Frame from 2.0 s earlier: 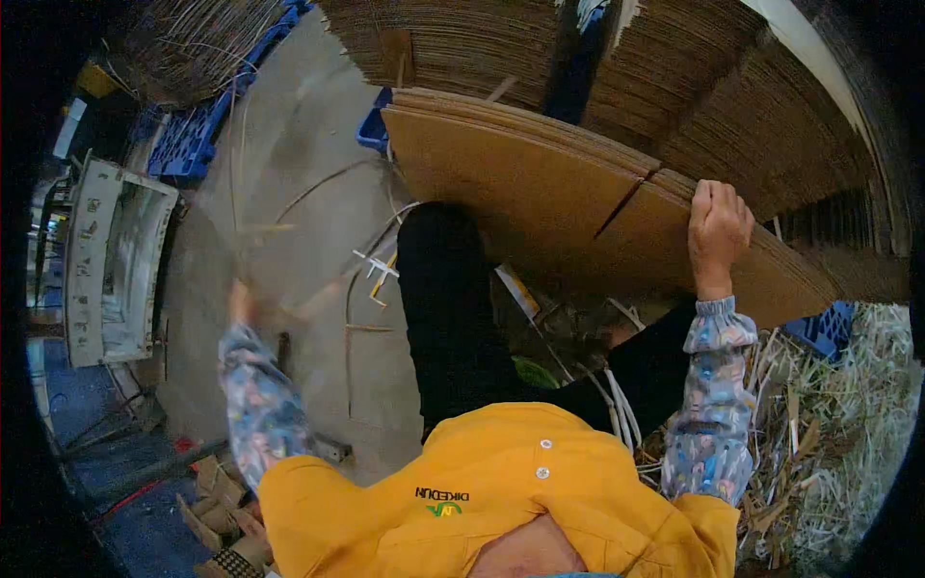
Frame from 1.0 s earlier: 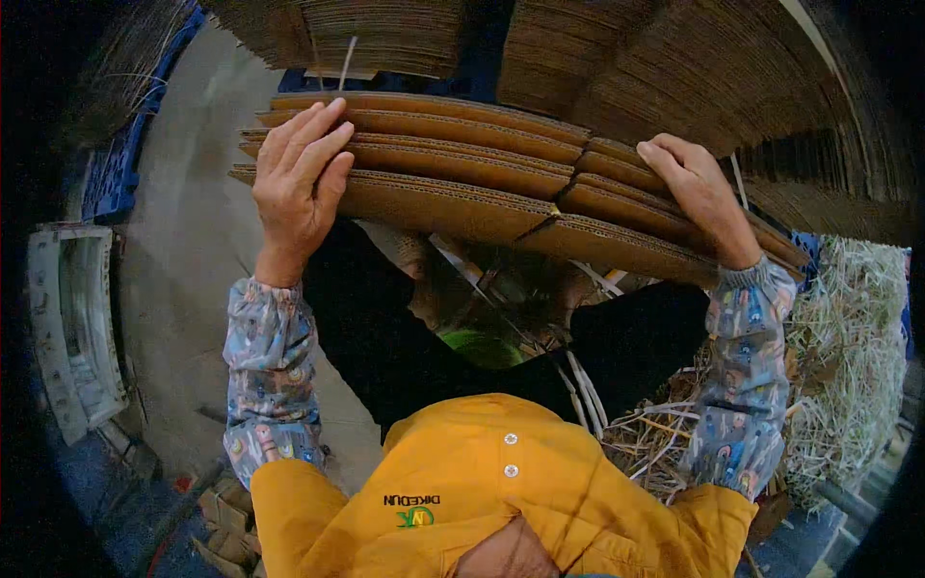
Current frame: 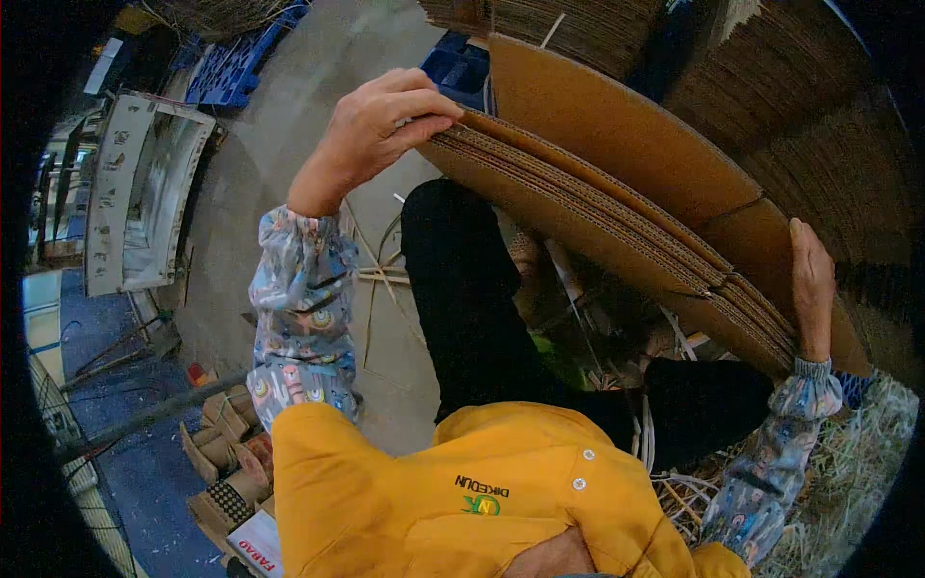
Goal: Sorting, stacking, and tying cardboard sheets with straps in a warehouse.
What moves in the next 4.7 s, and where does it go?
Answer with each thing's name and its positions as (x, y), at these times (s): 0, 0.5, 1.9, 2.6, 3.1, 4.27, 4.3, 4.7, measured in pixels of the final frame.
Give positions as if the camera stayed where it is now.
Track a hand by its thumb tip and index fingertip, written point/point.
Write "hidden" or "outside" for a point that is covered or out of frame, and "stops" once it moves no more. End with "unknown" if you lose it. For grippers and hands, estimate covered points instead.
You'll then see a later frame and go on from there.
bundle of flat cardboard sheets: (636, 202) (641, 204) (675, 216) (679, 213) (681, 210) (672, 198) (674, 200) (690, 218)
left hand: (442, 114)/(445, 110) (383, 79)/(388, 77) (657, 158)/(665, 134) (696, 202)/(667, 179) (717, 184)/(711, 171) outside outside (687, 131)/(700, 113)
right hand: (797, 231)/(794, 227) (798, 230)/(796, 227) (787, 185)/(783, 183) (782, 174)/(782, 148) (778, 165)/(780, 179) (769, 154)/(768, 163) (770, 156)/(769, 164) (780, 183)/(775, 187)

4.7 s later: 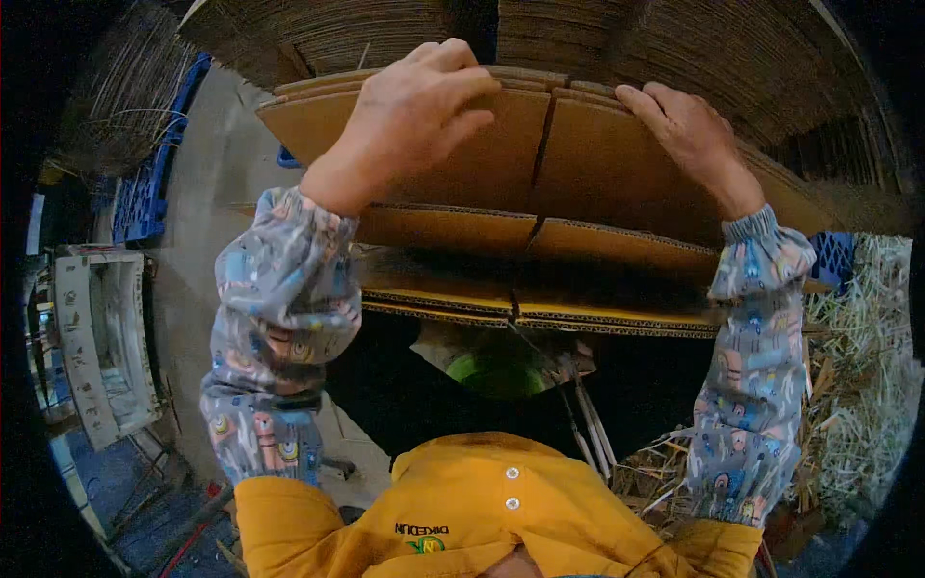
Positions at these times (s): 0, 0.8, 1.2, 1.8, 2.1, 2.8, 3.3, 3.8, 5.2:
bundle of flat cardboard sheets: (535, 185) (498, 220) (510, 232) (493, 242) (485, 246) (488, 253) (433, 230) (687, 196) (544, 71)
bunch of white and yellow cardboard trim strips: hidden hidden hidden hidden hidden hidden hidden (392, 169) (605, 197)
left hand: (480, 102)/(488, 77) (469, 379)/(467, 357) (445, 389)/(462, 359) (439, 401)/(457, 369) (485, 375)/(480, 346) (376, 252)/(388, 158) (384, 245)/(365, 228) (453, 202)/(476, 200) (717, 16)/outside
right hand: (631, 100)/(637, 107) (704, 181)/(661, 147) (674, 205)/(636, 177) (675, 197)/(646, 175) (676, 188)/(648, 167) (652, 250)/(643, 210) (433, 197)/(423, 138) (871, 328)/(898, 236) (628, 321)/(611, 306)

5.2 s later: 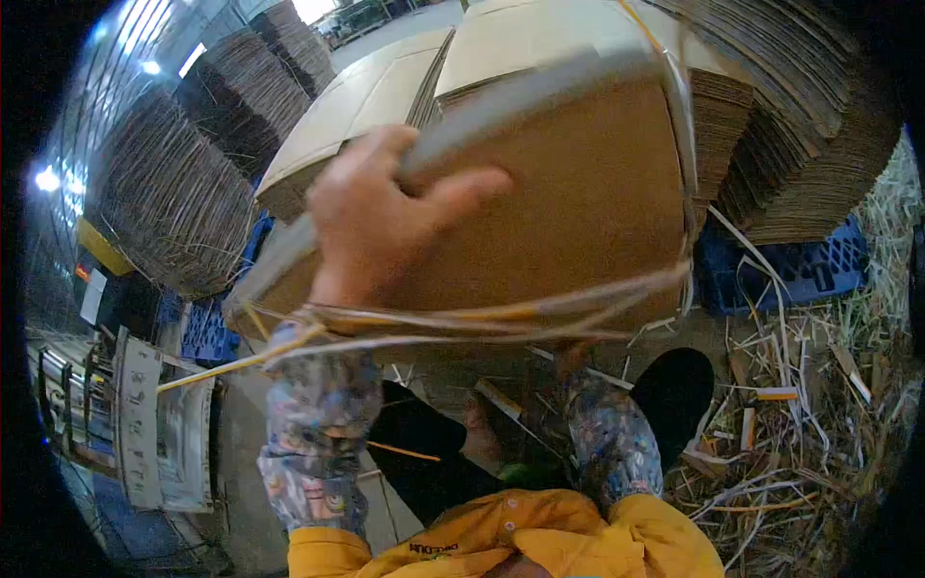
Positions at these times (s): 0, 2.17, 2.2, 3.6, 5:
bundle of flat cardboard sheets: (506, 217) (536, 286) (538, 286) (586, 296) (586, 299)
bunch of white and yellow cardboard trim strips: (578, 301) (653, 364) (653, 363) (632, 323) (727, 365)
left hand: (490, 178)/(415, 148) (676, 284)/(649, 231) (677, 285)/(650, 232) (666, 278)/(642, 224) (664, 280)/(642, 224)
right hand: (659, 406)/(642, 397) (670, 308)/(682, 284) (661, 312)/(682, 283) (669, 317)/(674, 298) (729, 354)/(718, 348)

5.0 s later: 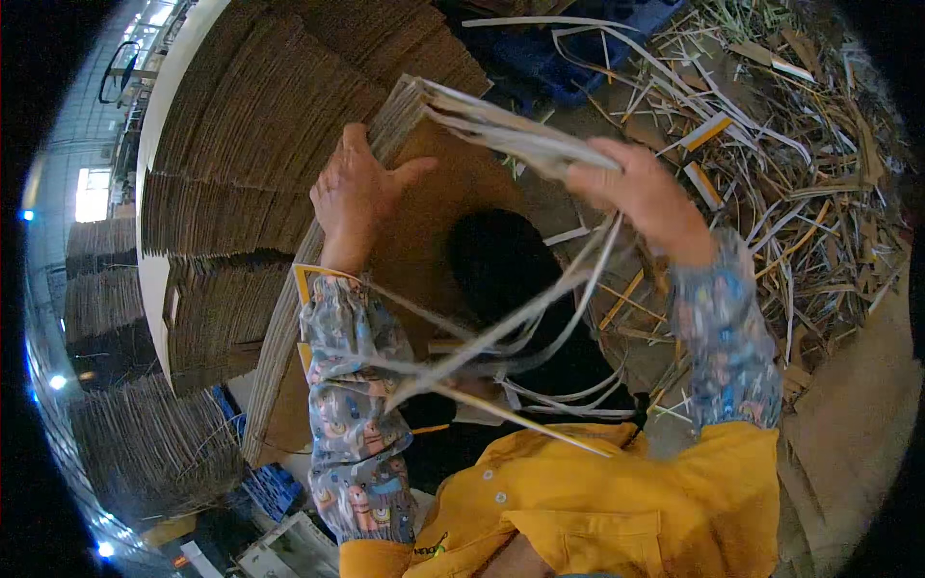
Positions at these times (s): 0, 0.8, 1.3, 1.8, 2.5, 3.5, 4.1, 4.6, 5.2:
bundle of flat cardboard sheets: (376, 260) (364, 264) (346, 300) (355, 304) (358, 317) (371, 314) (369, 310) (369, 316) (374, 310)
bunch of white and yellow cardboard trim strips: (585, 181) (522, 171) (492, 184) (520, 192) (508, 215) (511, 270) (526, 261) (528, 212) (553, 168)
left hand: (434, 162)/(362, 138) (433, 160)/(393, 117) (441, 138)/(415, 101) (453, 131)/(429, 108) (459, 142)/(437, 123) (424, 225)/(402, 205) (439, 231)/(418, 231) (425, 223)/(401, 178) (430, 220)/(411, 183)
right hand: (564, 176)/(554, 173) (458, 87)/(467, 94) (443, 86)/(457, 89) (476, 101)/(496, 86) (463, 126)/(485, 125) (524, 279)/(532, 270) (472, 86)/(470, 76) (496, 166)/(503, 160) (450, 108)/(449, 101)

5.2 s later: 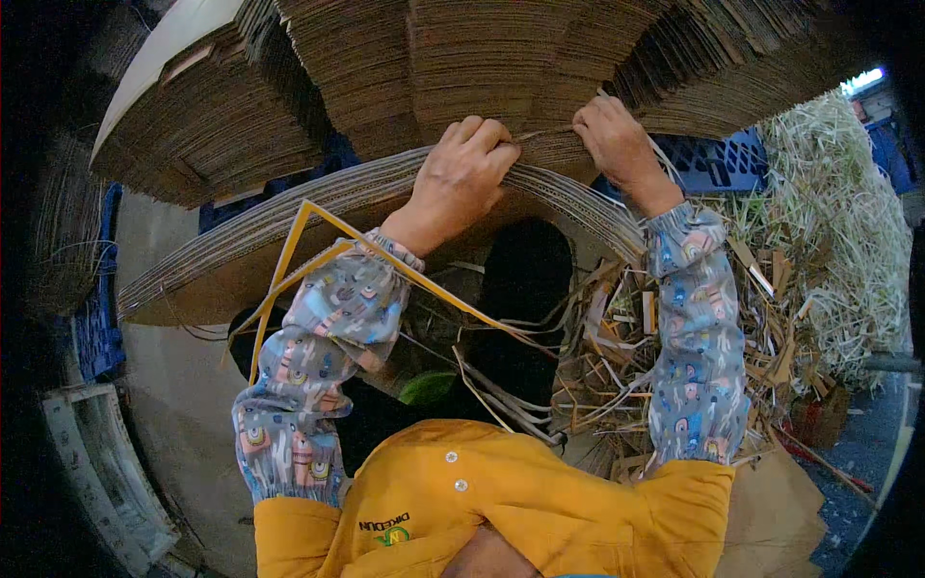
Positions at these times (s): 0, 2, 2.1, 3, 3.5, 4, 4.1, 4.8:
bundle of flat cardboard sheets: (369, 224) (378, 235) (432, 217) (394, 219) (388, 223) (386, 229) (382, 229) (394, 228)
bunch of white and yellow cardboard trim strips: (607, 224) (625, 195) (674, 216) (599, 195) (601, 197) (581, 240) (576, 236) (603, 196)
left hand: (491, 188)/(514, 149) (466, 207)/(427, 160) (551, 205)/(532, 153) (555, 171)/(557, 140) (569, 176)/(568, 151) (518, 181)/(529, 145) (492, 195)/(506, 142) (393, 220)/(374, 160)
right hand: (575, 127)/(579, 122) (649, 119)/(635, 125) (683, 149)/(677, 152) (581, 180)/(573, 128) (605, 190)/(595, 161) (565, 248)/(573, 224) (560, 241)/(570, 219) (507, 216)/(515, 150)

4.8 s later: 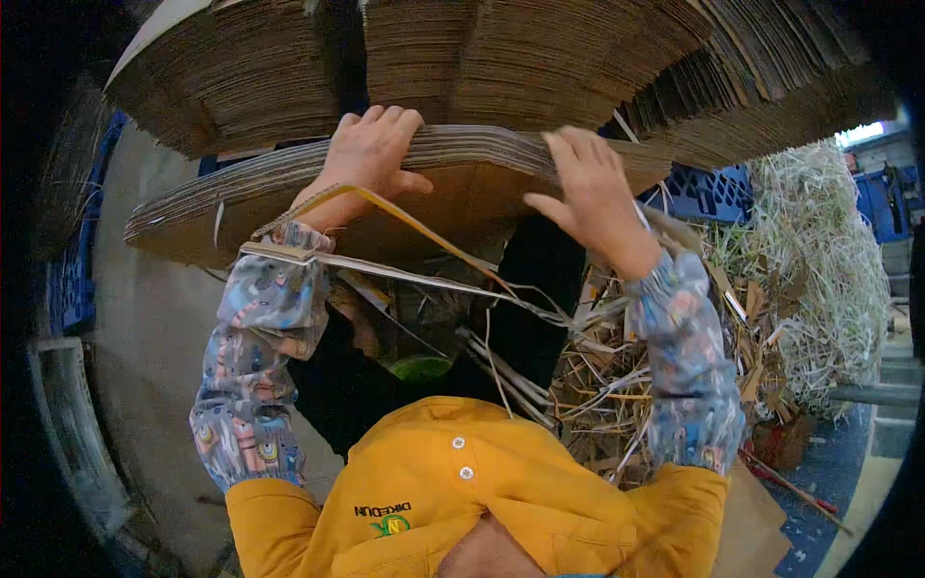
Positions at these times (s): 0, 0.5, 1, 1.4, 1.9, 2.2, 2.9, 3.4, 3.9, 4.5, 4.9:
bundle of flat cardboard sheets: (419, 191) (384, 165) (382, 173) (347, 182) (363, 180) (384, 188) (391, 200) (382, 207) (382, 215) (440, 201) (414, 191)
bunch of white and yellow cardboard trim strips: (614, 195) (567, 166) (566, 150) (552, 178) (537, 205) (527, 250) (403, 285) (355, 354) (422, 309) (506, 291) (485, 255)
left hand: (419, 184)/(413, 122) (425, 142)/(418, 92) (464, 162)/(458, 108) (462, 186)/(454, 132) (449, 159)/(456, 112) (451, 136)/(459, 110) (360, 138)/(370, 104) (289, 167)/(286, 133) (279, 194)/(288, 152) (373, 177)/(380, 147) (395, 181)/(410, 141)
right hand: (532, 196)/(552, 136) (480, 160)/(514, 130) (502, 154)/(523, 117) (508, 183)/(517, 144) (492, 173)/(491, 147) (475, 198)/(478, 173) (373, 303)/(375, 275) (348, 409)/(351, 374) (554, 183)/(560, 125) (601, 175)/(610, 142) (511, 148)/(531, 145)

